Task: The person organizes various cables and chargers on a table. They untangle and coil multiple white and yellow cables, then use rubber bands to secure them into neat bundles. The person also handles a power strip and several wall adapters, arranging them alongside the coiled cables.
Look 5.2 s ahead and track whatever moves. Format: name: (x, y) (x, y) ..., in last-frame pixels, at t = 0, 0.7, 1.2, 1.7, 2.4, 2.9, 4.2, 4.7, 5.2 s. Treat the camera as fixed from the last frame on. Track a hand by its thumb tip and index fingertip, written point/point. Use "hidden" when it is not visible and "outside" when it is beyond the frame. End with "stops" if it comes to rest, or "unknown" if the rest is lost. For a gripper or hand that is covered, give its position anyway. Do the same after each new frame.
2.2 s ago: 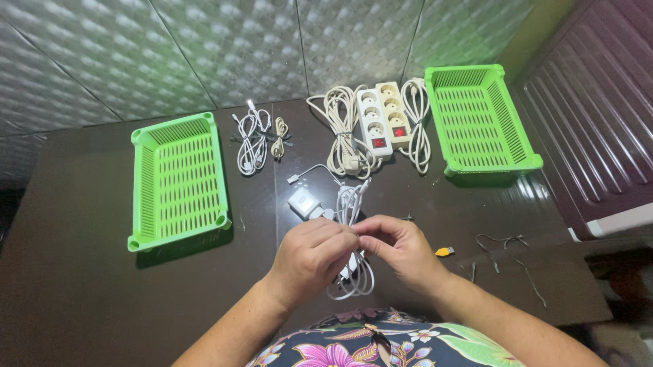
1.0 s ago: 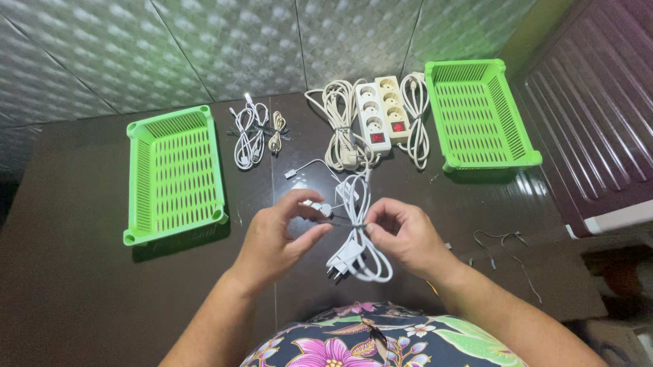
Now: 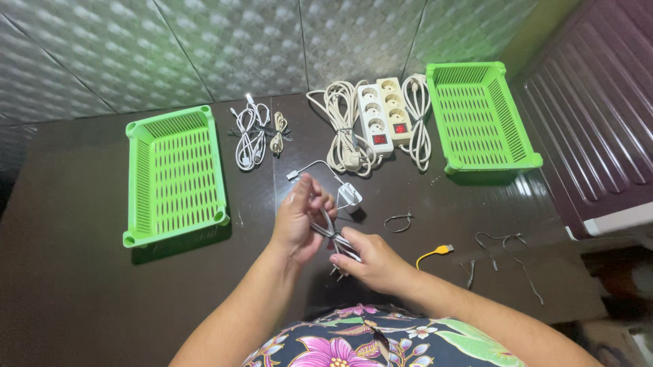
white coiled USB cable: (333, 236) (301, 197) (289, 122) (276, 97) (288, 117) stops
white cable with round charging puck: (323, 163) (323, 163) (323, 163) (323, 163) (346, 183) (374, 133) (354, 188) (369, 180) (311, 168)
left hand: (303, 172)/(314, 185) (262, 159)/(288, 165) (296, 116)/(280, 105) (301, 122)/(280, 99) (327, 189)/(341, 160) (322, 152)/(324, 158) (338, 176)/(340, 149) (358, 194)/(363, 213) (305, 173)/(313, 185)
right hand: (335, 259)/(338, 251) (320, 219)/(313, 216) (311, 199)/(305, 173) (365, 195)/(357, 189) (361, 175)/(363, 170) (417, 150)/(413, 147) (352, 205)/(351, 180) (383, 167)/(380, 162) (350, 226)/(348, 218)

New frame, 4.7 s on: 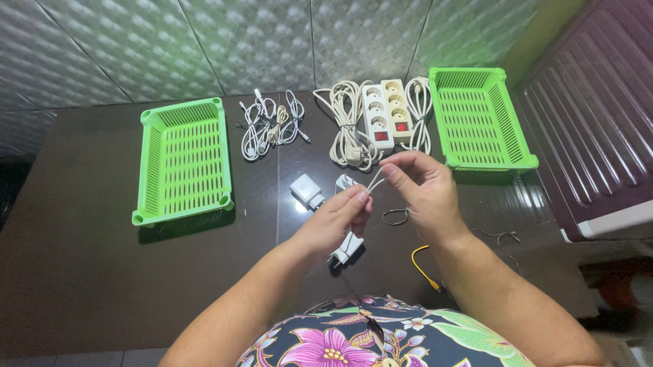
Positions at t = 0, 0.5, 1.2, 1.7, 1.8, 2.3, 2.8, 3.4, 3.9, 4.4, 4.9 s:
white cable with round charging puck: (373, 181) (317, 167) (367, 211) (366, 212) (368, 212) (353, 188) (301, 201) (347, 195) (355, 200) (346, 196) (349, 194)
looped dark twist tie: (395, 216) (395, 216) (395, 216) (395, 216) (395, 216) (395, 216) (390, 217) (384, 186) (350, 212) (345, 213) (335, 205)
left hand: (364, 193)/(367, 212) (312, 170)/(320, 183) (356, 214)/(353, 227) (346, 225)/(345, 239) (350, 229)/(355, 228) (343, 206)/(343, 213) (299, 215)/(305, 225) (346, 207)/(355, 218) (344, 212)/(352, 226) (333, 205)/(354, 210) (335, 203)/(344, 206)
right hand: (389, 168)/(387, 162) (354, 224)/(352, 217) (369, 226)/(370, 208) (387, 222)/(391, 211) (383, 214)/(385, 204) (370, 176)/(369, 171) (393, 224)/(396, 221) (384, 189)/(387, 190) (358, 224)/(351, 211) (369, 226)/(367, 220) (368, 228)/(366, 226)

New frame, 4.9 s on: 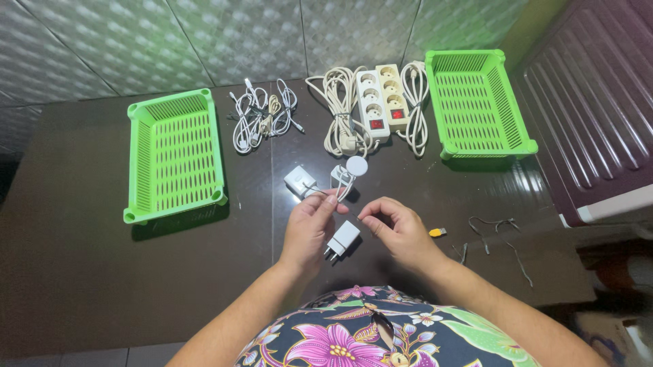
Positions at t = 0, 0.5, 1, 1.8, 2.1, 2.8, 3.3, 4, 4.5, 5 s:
white cable with round charging puck: (346, 186) (387, 233) (350, 188) (359, 193) (356, 227) (370, 196) (378, 227) (377, 237) (374, 253) (377, 225)
looped dark twist tie: (332, 199) (366, 222) (343, 210) (345, 206) (354, 212) (356, 202) (359, 210) (360, 220) (358, 227) (364, 230)
left hand: (331, 197)/(340, 199) (359, 231)/(361, 234) (332, 197)/(335, 198) (338, 202)/(340, 207) (357, 225)/(351, 225) (343, 202)/(353, 199) (357, 220)/(352, 212) (357, 223)/(357, 219) (357, 225)/(349, 223) (358, 235)/(357, 231)
right hand: (365, 221)/(363, 220) (367, 208)/(367, 210) (358, 232)/(358, 228) (354, 218)/(352, 215) (364, 210)/(366, 202) (362, 200)/(361, 202) (369, 216)/(372, 206) (363, 218)/(364, 211) (364, 236)/(369, 230) (371, 226)/(365, 221)

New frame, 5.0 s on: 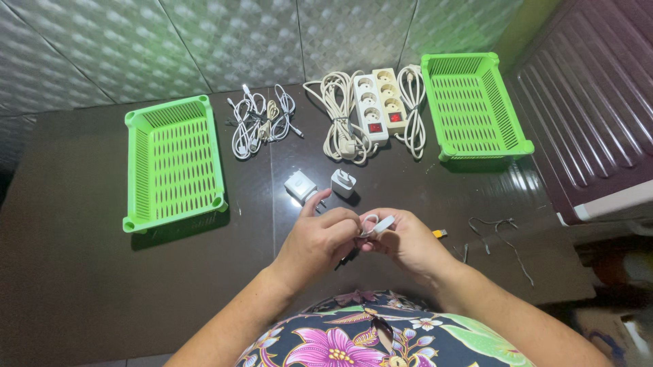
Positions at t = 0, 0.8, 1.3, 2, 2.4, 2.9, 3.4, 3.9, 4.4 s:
white cable with round charging puck: (372, 228) (347, 207) (325, 204) (246, 92) (246, 96) (253, 110) stops
short yellow USB cable: (438, 234) (438, 234) (438, 234) (438, 234) (438, 234) (431, 220) (386, 220) (366, 193) (355, 197)
white two-pin wall adapter: (343, 243) (343, 243) (343, 243) (343, 243) (343, 243) (349, 234) (329, 215) (326, 213) (323, 209)
looped dark twist tie: (360, 233) (352, 218) (346, 211) hidden hidden hidden hidden hidden hidden
left hand: (354, 239)/(353, 234) (330, 215)/(327, 211) (342, 212)/(345, 209) (254, 107)/(245, 102) (256, 110)/(249, 103) (347, 255)/(354, 222) (329, 227)/(329, 204) (356, 201)/(374, 214) (352, 199)/(362, 214)
right hand: (367, 228)/(361, 224) (366, 215)/(365, 217) (361, 207)/(354, 205) (363, 254)/(358, 255) (371, 254)/(370, 250) (406, 247)/(410, 240) (395, 235)/(395, 223) (378, 198)/(380, 191) (358, 210)/(346, 191)

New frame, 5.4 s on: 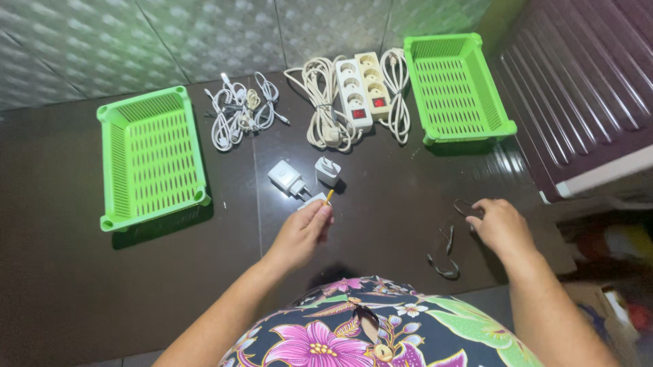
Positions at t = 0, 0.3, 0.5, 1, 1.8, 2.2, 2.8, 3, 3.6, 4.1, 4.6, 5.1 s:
short yellow USB cable: (330, 196) (330, 197) (330, 199) (327, 199) (321, 203) (337, 204) (343, 210) (346, 208) (342, 205) (348, 212) (362, 237) (345, 206)
short black cable: (448, 273) (448, 273) (448, 273) (416, 222) (378, 194) stops
grey twist tie: (450, 239) (450, 239) (434, 231) (412, 218) (410, 195) (363, 189) (350, 193) (330, 214) (331, 217) (331, 214) (343, 221) (334, 216)
left hand: (327, 208)/(329, 224) (328, 207)/(333, 222) (329, 209)/(334, 224) (323, 208)/(330, 224) (319, 212)/(327, 226) (336, 214)/(342, 228) (333, 210)/(344, 226) (338, 221)/(347, 229) (329, 208)/(342, 219) (335, 213)/(338, 220) (352, 231)/(350, 239) (331, 208)/(334, 213)
right hand: (467, 217)/(476, 204) (447, 235)/(459, 229) (428, 214)/(433, 212) (414, 220)/(417, 208) (426, 191)/(426, 186) (377, 195)/(376, 194) (346, 220)/(349, 215) (346, 219)/(344, 211) (345, 223)/(342, 212) (349, 220)/(346, 208) (353, 222)/(354, 213) (352, 219)/(350, 216)

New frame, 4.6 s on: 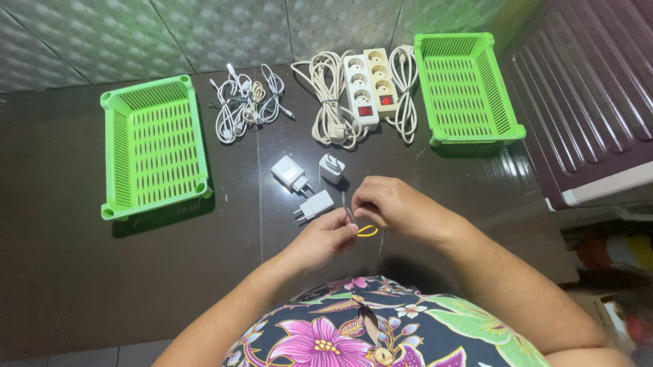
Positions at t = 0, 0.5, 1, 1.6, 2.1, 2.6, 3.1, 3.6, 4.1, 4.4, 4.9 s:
short yellow USB cable: (365, 231) (350, 199) (342, 193) (341, 199) (346, 193) (364, 219) (358, 237) (359, 243) (354, 242) (352, 238) (352, 235)
grey twist tie: (350, 214) (341, 209) (332, 203) (339, 197) (326, 196) (344, 208) (352, 204) (348, 221) (343, 221) stops
left hand: (356, 225)/(353, 232) (336, 201)/(338, 206) (332, 194)/(333, 197) (340, 203)/(336, 202) (327, 196)/(333, 198) (340, 210)/(348, 207) (345, 218)/(339, 210) (349, 233)/(349, 225) (348, 232)/(340, 228) (345, 225)/(339, 227) (339, 223)/(337, 220)
right hand: (358, 215)/(359, 207) (356, 212)/(355, 210) (347, 216)/(350, 209) (348, 208)/(352, 201) (351, 203)/(349, 201) (360, 203)/(355, 199) (359, 209)/(363, 198) (349, 224)/(353, 213) (355, 226)/(356, 220) (354, 229)/(356, 225) (357, 230)/(348, 224)

